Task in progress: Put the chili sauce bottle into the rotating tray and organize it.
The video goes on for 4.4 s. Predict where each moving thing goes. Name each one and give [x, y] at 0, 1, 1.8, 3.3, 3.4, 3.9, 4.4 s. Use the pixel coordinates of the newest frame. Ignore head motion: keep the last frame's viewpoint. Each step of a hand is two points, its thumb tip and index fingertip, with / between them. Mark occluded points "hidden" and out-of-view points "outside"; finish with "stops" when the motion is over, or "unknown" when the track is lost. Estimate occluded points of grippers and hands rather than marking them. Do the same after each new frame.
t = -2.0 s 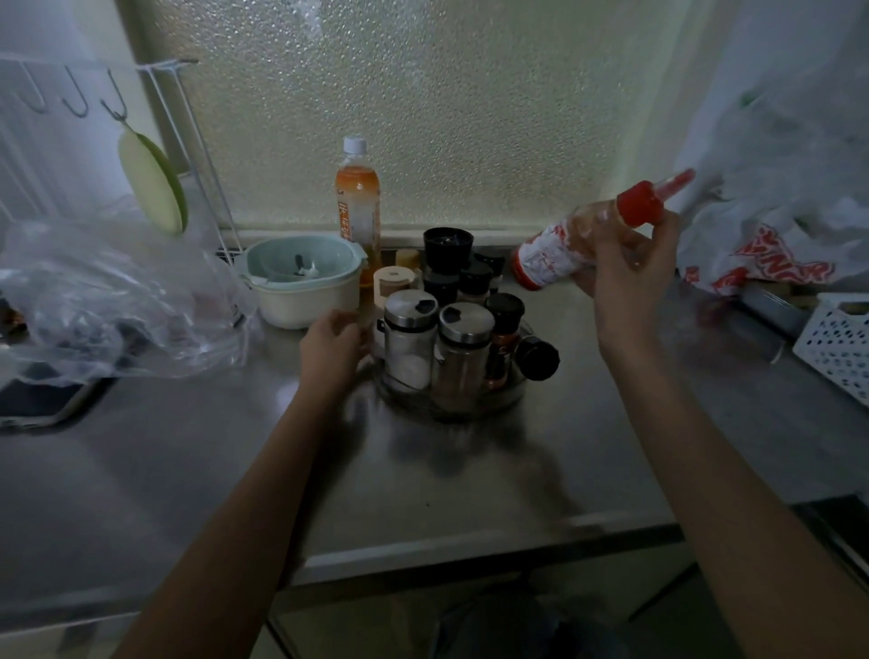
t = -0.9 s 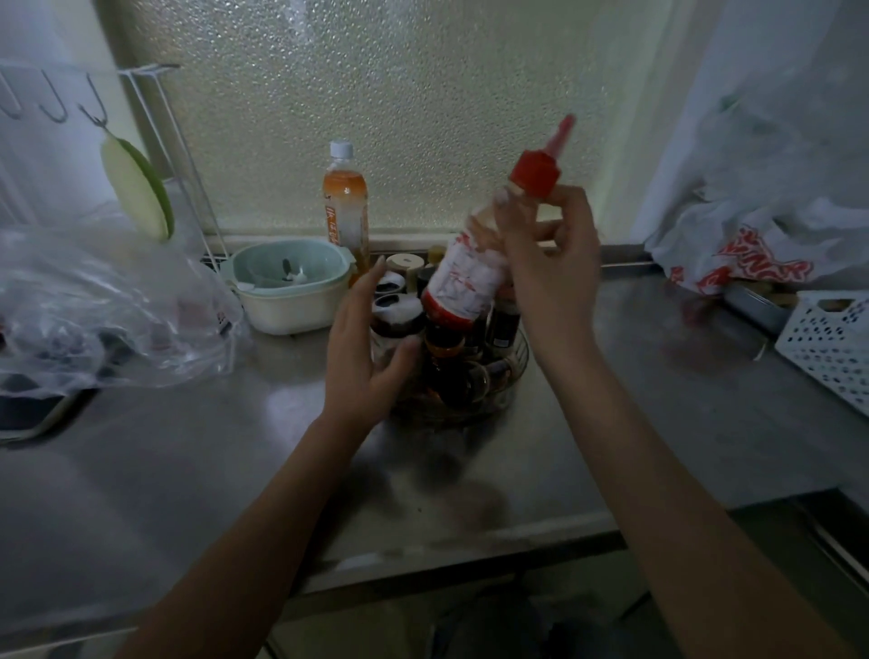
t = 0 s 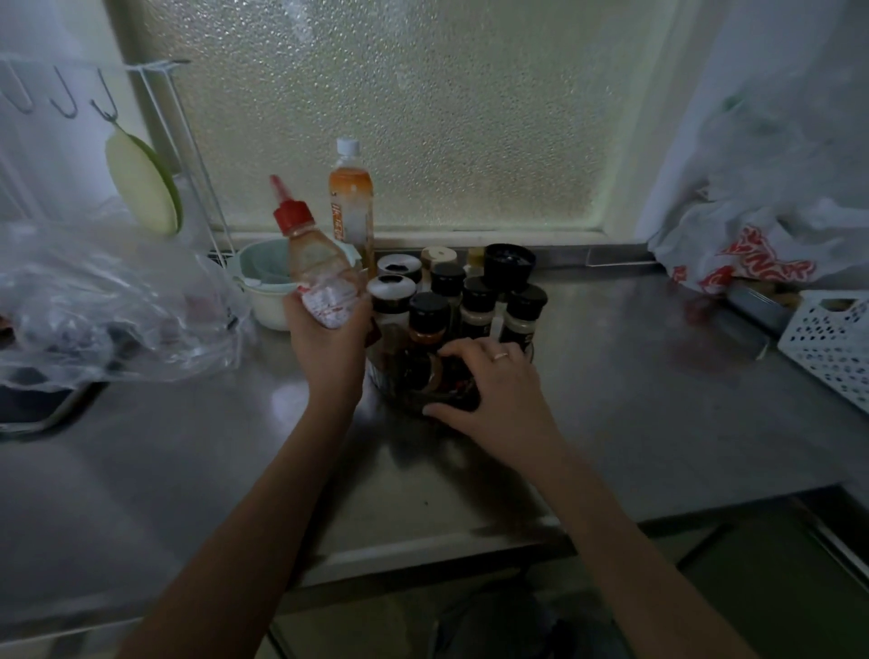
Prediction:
chili sauce bottle with red nozzle cap: [323, 274] [336, 287] [403, 295] [394, 304] [393, 302] [403, 316] [408, 306]
black-capped jar of reddish spice: [455, 380] hidden [455, 323] [466, 343] [467, 343] [473, 342] [442, 343]
black-capped jar of pale spice: [520, 322] [520, 322] [520, 322] [520, 322] [520, 322] [520, 322] [539, 321]
left hand: [366, 295]/[328, 286] [369, 319]/[336, 307] [435, 336]/[381, 297] [414, 335]/[379, 303] [412, 336]/[378, 303] [420, 344]/[371, 299] [447, 353]/[417, 322]
right hand: [424, 403]/[442, 348] [399, 330]/[430, 280] [440, 325]/[471, 281] [448, 353]/[475, 300] [447, 353]/[476, 300] [442, 352]/[492, 291] [488, 337]/[515, 289]

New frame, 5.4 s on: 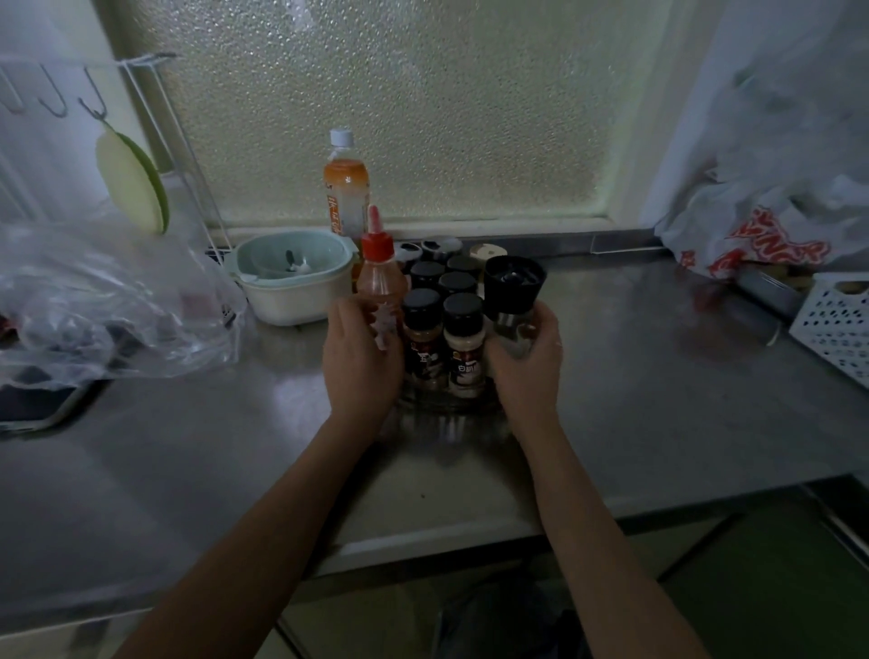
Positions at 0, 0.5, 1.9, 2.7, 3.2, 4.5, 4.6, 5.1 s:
chili sauce bottle with red nozzle cap: [382, 296] [391, 304] [391, 304] [391, 304] [391, 304] [391, 304] [391, 304] [389, 267]
round clear rotating spice tray: [444, 374] [440, 366] [454, 371] [454, 371] [454, 372] [455, 376] [455, 374] [446, 334]
glass grinder with wide black top: [513, 306] [581, 300] [514, 285] [516, 286] [516, 286] [516, 286] [516, 286] [499, 258]
black-capped jar of reddish spice: [425, 340] [425, 340] [425, 340] [425, 340] [425, 340] [425, 340] [425, 340] [425, 276]
black-capped jar of pale spice: [466, 347] [476, 329] [473, 353] [459, 342] [445, 343] [449, 341] [449, 341] [445, 301]
small yellow-capped bottle: [466, 253] [466, 253] [489, 293] [499, 324] [490, 327] [491, 322] [491, 322] [483, 285]
left hand: [388, 326]/[372, 312] [512, 376]/[513, 372] [482, 303]/[509, 280] [459, 363]/[412, 332] [462, 362]/[424, 348] [444, 387]/[425, 382] [453, 400]/[429, 394] [449, 346]/[426, 345]
right hand: [484, 329]/[520, 301] [550, 305]/[583, 301] [495, 316]/[504, 299] [484, 343]/[508, 309] [472, 345]/[505, 318] [484, 367]/[488, 378] [474, 380]/[483, 383] [468, 340]/[483, 341]

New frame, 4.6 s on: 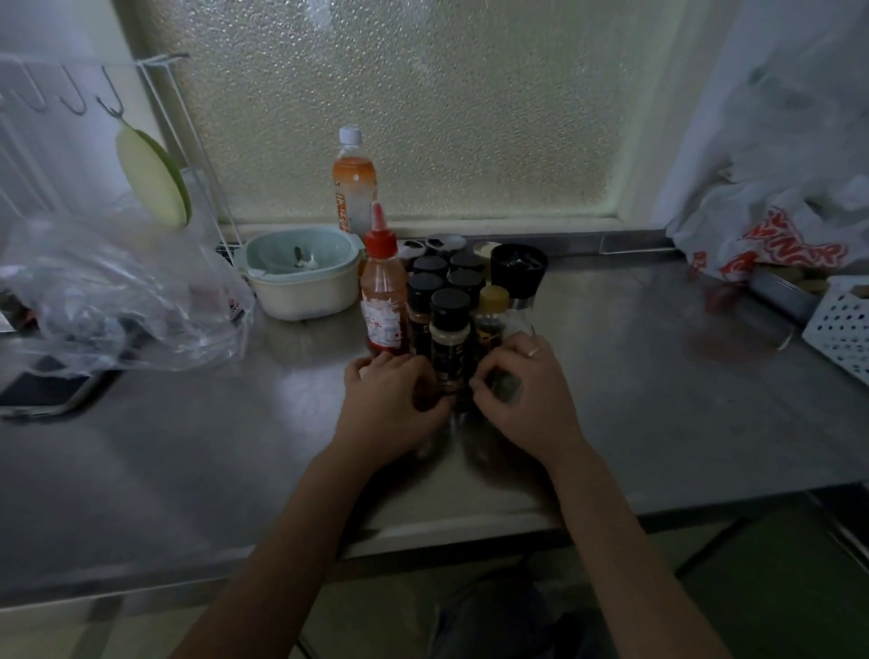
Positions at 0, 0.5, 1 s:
chili sauce bottle with red nozzle cap: [384, 298] [389, 262] [392, 228]
round clear rotating spice tray: [455, 371] [448, 331] [442, 295]
glass grinder with wide black top: [516, 285] [503, 256] [490, 230]
black-capped jar of reddish spice: [422, 312] [422, 278] [418, 251]
black-capped jar of pale spice: [449, 338] [449, 298] [444, 269]
small yellow-capped bottle: [492, 319] [485, 283] [476, 253]
left hand: [453, 396]/[429, 389] [451, 343]/[429, 342] [451, 314]/[424, 311]
right hand: [473, 376]/[483, 380] [471, 338]/[485, 339] [461, 301]/[473, 303]

